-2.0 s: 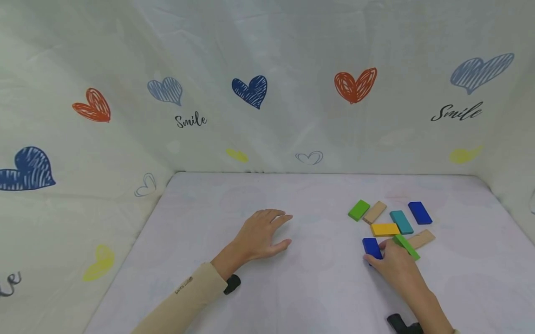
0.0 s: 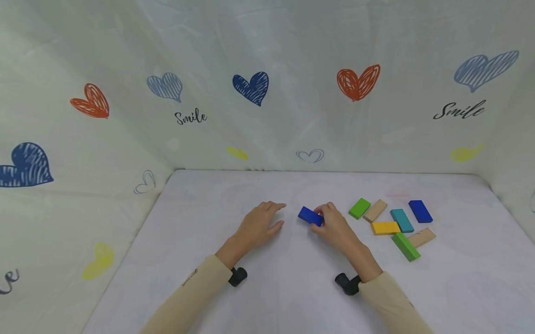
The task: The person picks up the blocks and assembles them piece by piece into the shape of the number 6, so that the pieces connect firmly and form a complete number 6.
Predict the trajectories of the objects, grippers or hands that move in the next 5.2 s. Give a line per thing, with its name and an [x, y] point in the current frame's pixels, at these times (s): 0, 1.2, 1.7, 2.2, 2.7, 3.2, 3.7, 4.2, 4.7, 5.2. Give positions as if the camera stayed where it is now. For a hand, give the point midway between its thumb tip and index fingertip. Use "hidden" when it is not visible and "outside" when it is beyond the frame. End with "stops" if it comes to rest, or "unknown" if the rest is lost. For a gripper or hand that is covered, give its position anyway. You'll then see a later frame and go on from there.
dark blue block: [311, 217] [283, 210] stops
left hand: [282, 215] [271, 212] [274, 212] [278, 210] stops
right hand: [313, 221] [282, 215] [295, 209] [328, 202] [364, 200] [379, 208] [378, 210] [380, 211] [377, 208] [378, 201]

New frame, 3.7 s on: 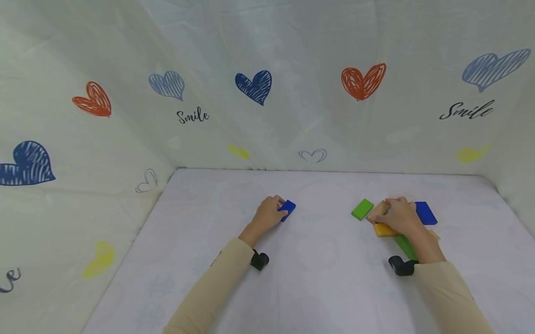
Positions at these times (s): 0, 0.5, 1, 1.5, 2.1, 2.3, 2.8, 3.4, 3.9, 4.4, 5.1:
plain wooden block: [378, 212] [378, 211] [378, 209] [375, 210] [357, 206] [341, 206] [315, 201] [307, 197] [304, 196] stops
right hand: [382, 211] [383, 213] [381, 209] [381, 202] [364, 194] [349, 195] [327, 198] [317, 195] [313, 195] [309, 193] [311, 189]

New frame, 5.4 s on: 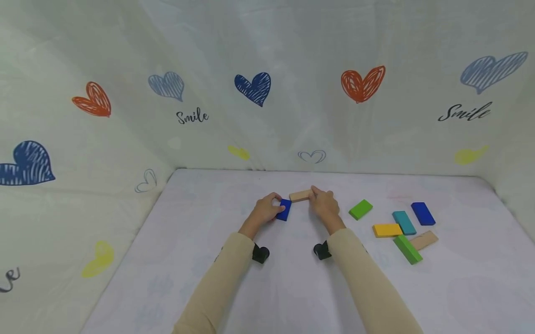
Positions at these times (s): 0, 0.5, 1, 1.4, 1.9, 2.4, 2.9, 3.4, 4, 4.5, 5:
right hand: [311, 190] [311, 189] [312, 191] [311, 192] [310, 191] [312, 190] [320, 195] [348, 217] [398, 232] [411, 246] [412, 250]

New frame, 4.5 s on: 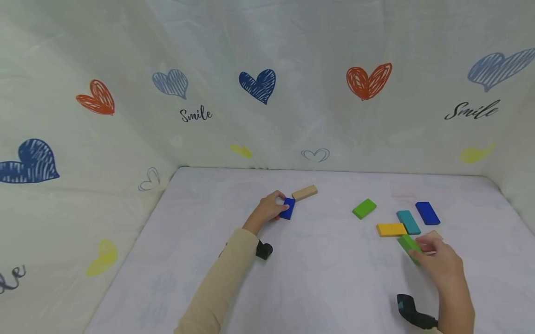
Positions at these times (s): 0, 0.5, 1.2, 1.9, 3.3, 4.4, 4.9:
green block: [410, 247] [411, 246] [407, 246] [389, 242] [304, 242] [285, 231] [285, 229]
right hand: [417, 247] [418, 250] [416, 248] [397, 243] [308, 245] [288, 233] [288, 232]

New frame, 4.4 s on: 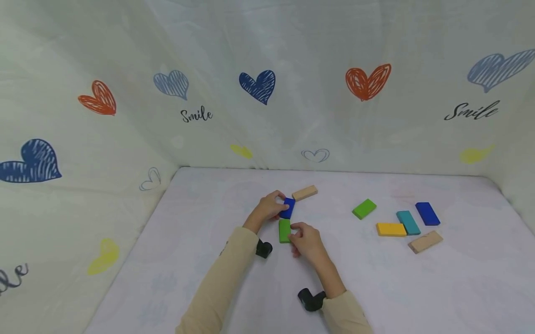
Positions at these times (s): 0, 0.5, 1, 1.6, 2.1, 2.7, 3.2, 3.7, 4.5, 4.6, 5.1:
yellow block: [391, 229] [391, 229] [391, 229] [391, 229] [391, 229] [391, 229] [391, 229] [391, 230] [385, 230] [384, 230] [380, 233]
right hand: [288, 233] [288, 232] [288, 232] [291, 228] [313, 222] [355, 215] [385, 219] [395, 225] [386, 233] [386, 234] [384, 239]

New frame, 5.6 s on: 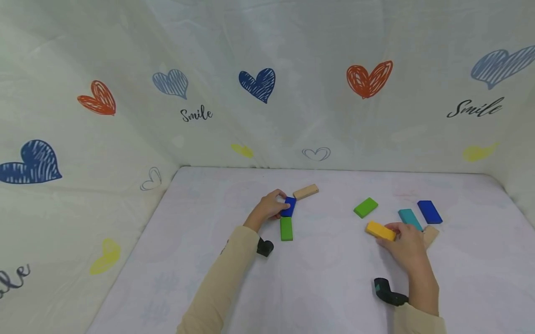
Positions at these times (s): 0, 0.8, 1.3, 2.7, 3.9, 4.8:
yellow block: [381, 231] [363, 224] [348, 224] [310, 218] [303, 216] [302, 218]
right hand: [384, 237] [366, 227] [353, 227] [316, 217] [310, 213] [309, 213]

